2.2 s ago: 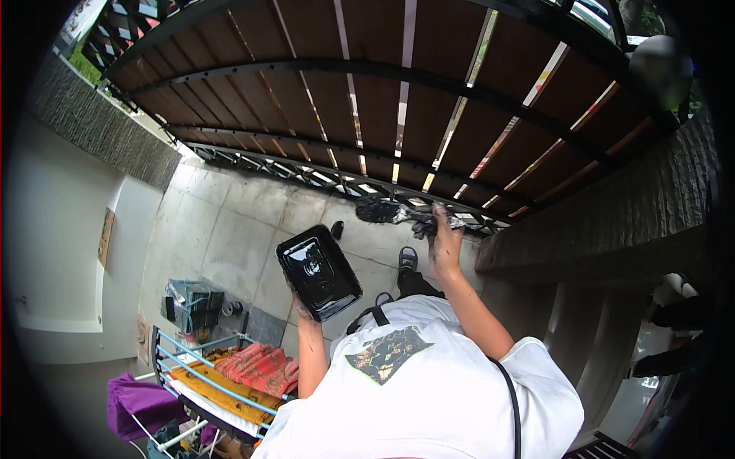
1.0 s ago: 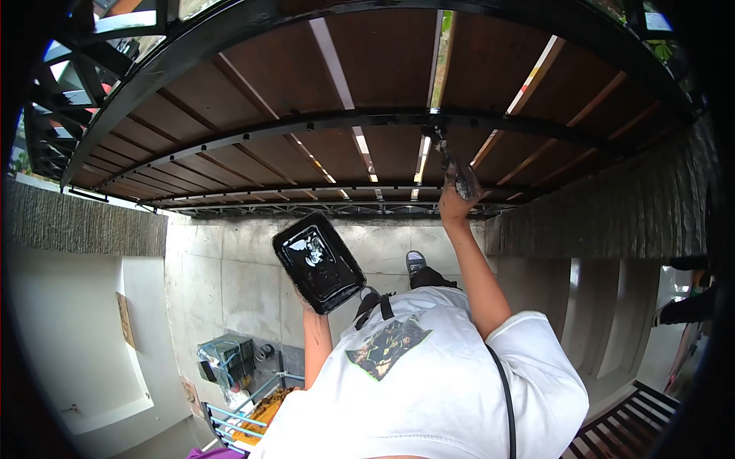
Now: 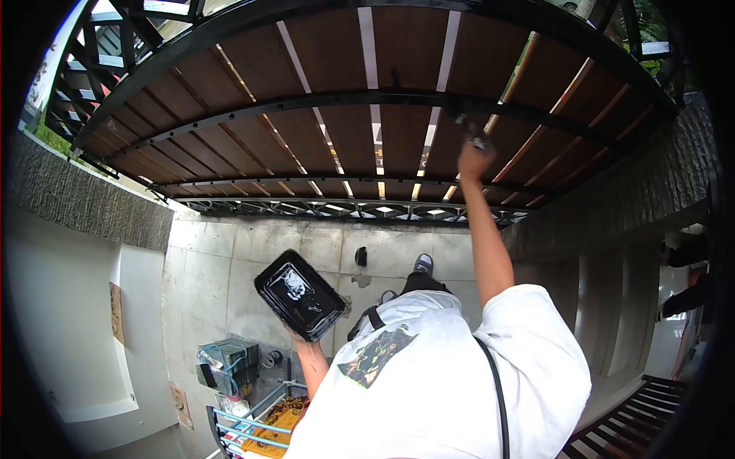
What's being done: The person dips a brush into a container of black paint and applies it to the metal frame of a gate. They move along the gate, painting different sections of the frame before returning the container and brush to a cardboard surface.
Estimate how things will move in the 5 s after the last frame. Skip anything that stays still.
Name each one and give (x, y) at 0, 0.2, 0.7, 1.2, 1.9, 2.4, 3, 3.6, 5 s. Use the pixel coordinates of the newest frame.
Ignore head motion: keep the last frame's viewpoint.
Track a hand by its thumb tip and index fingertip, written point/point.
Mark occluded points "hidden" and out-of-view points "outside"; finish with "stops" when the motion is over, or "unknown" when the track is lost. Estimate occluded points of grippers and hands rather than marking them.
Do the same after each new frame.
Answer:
black plastic paint container: (299, 295) (291, 301) (287, 295) (285, 284) (278, 242) (261, 194) (219, 194) (189, 194) (154, 192)
paint-stained brush: (469, 129) (494, 142) (483, 136) (449, 123) (373, 121) (327, 132) (300, 129) (274, 130) (227, 135)
left hand: (280, 309)/(288, 288) (275, 314)/(280, 291) (272, 308)/(275, 288) (261, 295)/(273, 272) (252, 254)/(263, 235) (234, 206)/(249, 190) unknown
right hand: (468, 129)/(469, 133) (492, 141)/(493, 139) (473, 134)/(474, 135) (447, 121)/(451, 122) (369, 128)/(373, 122) (331, 136)/(337, 134) (299, 133)/(303, 132) (272, 133)/(276, 130) (224, 136)/(228, 136)

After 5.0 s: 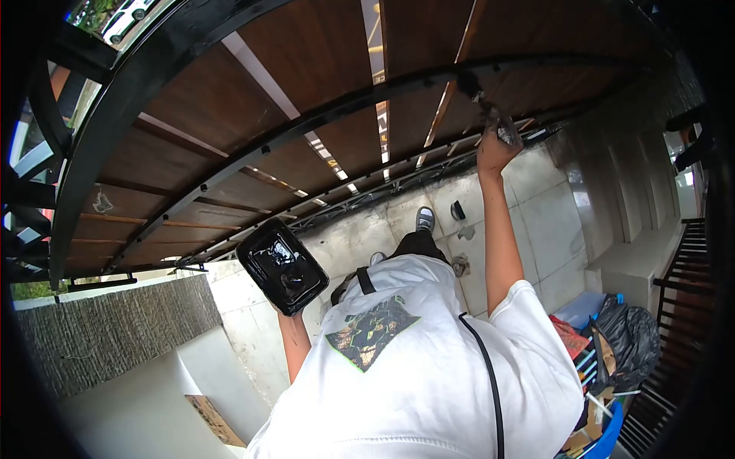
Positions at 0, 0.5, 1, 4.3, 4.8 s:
black plastic paint container: (281, 266) (285, 260) (320, 215) hidden (237, 308)
paint-stained brush: (487, 109) (459, 109) (403, 143) (298, 172) (274, 195)
left hand: (265, 270)/(275, 248) (268, 262)/(277, 242) (302, 210)/(312, 190) unknown
right hand: (484, 112)/(485, 110) (459, 121)/(464, 113) (415, 153)/(421, 144) (308, 173)/(312, 168) (282, 197)/(283, 191)

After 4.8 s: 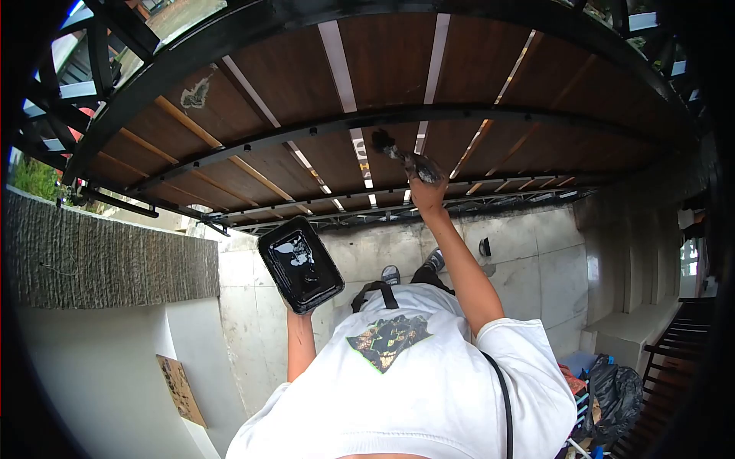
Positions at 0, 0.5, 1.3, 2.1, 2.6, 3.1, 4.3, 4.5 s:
black plastic paint container: (300, 264) (314, 275) (340, 296) (219, 339) (185, 330) (150, 302) hidden hidden
paint-stained brush: (404, 157) (388, 161) (469, 169) (400, 207) (152, 120) (118, 166) (104, 243) (97, 235)
right hand: (412, 160)/(413, 157) (396, 163)/(400, 157) (471, 172)/(472, 168) (406, 206)/(407, 202) (156, 136)/(155, 123) (117, 178)/(125, 168) (102, 241)/(105, 239) (96, 234)/(98, 232)

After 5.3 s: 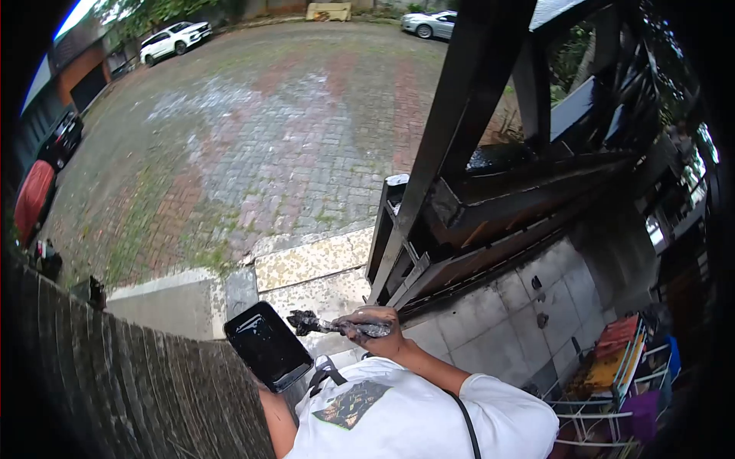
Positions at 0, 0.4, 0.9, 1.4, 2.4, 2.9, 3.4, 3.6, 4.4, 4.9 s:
black plastic paint container: hidden (261, 321) (347, 358) (481, 339) (583, 267) (615, 268) (628, 250) (630, 239) (637, 220) (641, 212)
paint-stained brush: (339, 326) (341, 338) (478, 351) (538, 351) (607, 271) (630, 275) (637, 256) (638, 247) (643, 224) (649, 215)
right hand: (343, 332)/(342, 322) (345, 346)/(345, 333) (485, 360)/(482, 348) (538, 365)/(538, 348) (608, 281)/(608, 272) (631, 282)/(631, 277) (638, 260)/(638, 256) (639, 251)/(638, 248) (645, 227)/(643, 224) (651, 217)/(649, 215)

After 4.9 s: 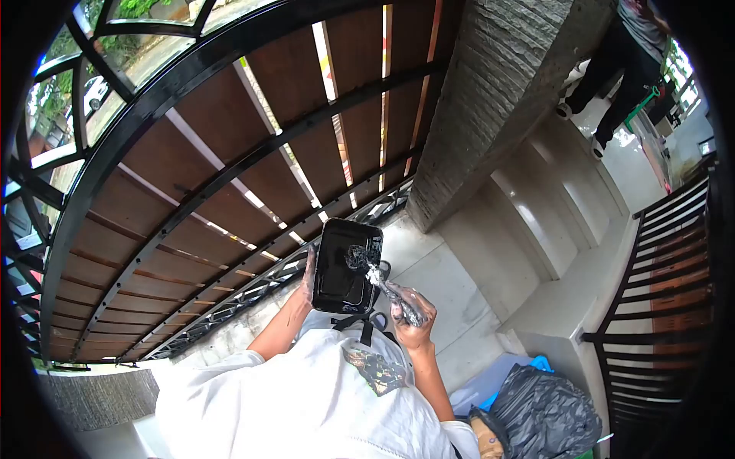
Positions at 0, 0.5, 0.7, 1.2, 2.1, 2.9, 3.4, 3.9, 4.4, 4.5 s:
black plastic paint container: (346, 266) (381, 154) (375, 129) (373, 115) (371, 116) (396, 146) (415, 172) (362, 185) hidden hidden
paint-stained brush: (385, 286) (430, 152) (439, 114) (415, 15) (414, 83) (451, 120) (482, 130) (446, 106) (400, 109) (404, 109)
left hand: (310, 241)/(357, 236) (341, 133)/(379, 135) (337, 114)/(371, 116) (339, 109)/(367, 104) (324, 110)/(349, 103) (357, 134)/(378, 129) (381, 165)/(400, 154) (333, 183)/(346, 171) unknown
right hand: (388, 301)/(392, 285) (461, 159)/(448, 156) (474, 118)/(460, 116) (456, 20)/(436, 18) (431, 84)/(424, 81) (470, 124)/(459, 124) (509, 131)/(492, 131) (469, 107)/(456, 106) (415, 114)/(410, 114) (420, 115)/(413, 114)

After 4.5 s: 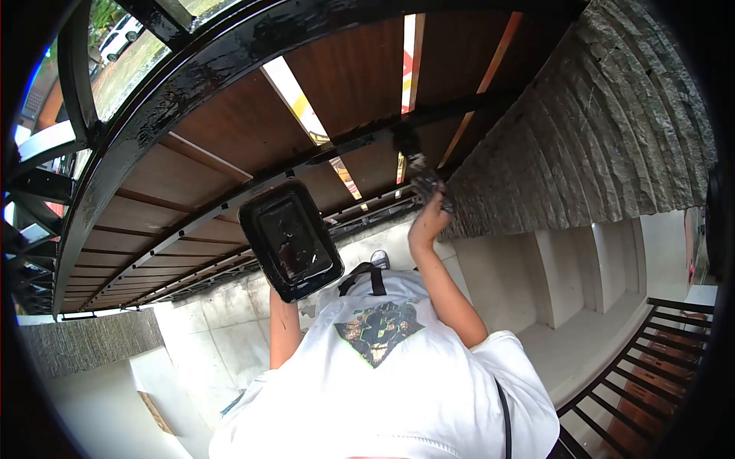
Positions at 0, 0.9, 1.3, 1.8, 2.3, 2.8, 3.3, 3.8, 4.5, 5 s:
paint-stained brush: (420, 169) (396, 178) (406, 176) (425, 237) (455, 226) (466, 158) (474, 154) (486, 150) (491, 292) (440, 380)
right hand: (440, 186)/(432, 178) (407, 192)/(398, 186) (417, 192)/(405, 188) (450, 241)/(437, 235) (483, 230)/(471, 221) (489, 175)/(476, 166) (494, 174)/(487, 164) (492, 163)/(480, 155) (522, 286)/(505, 283) (455, 381)/(449, 369)

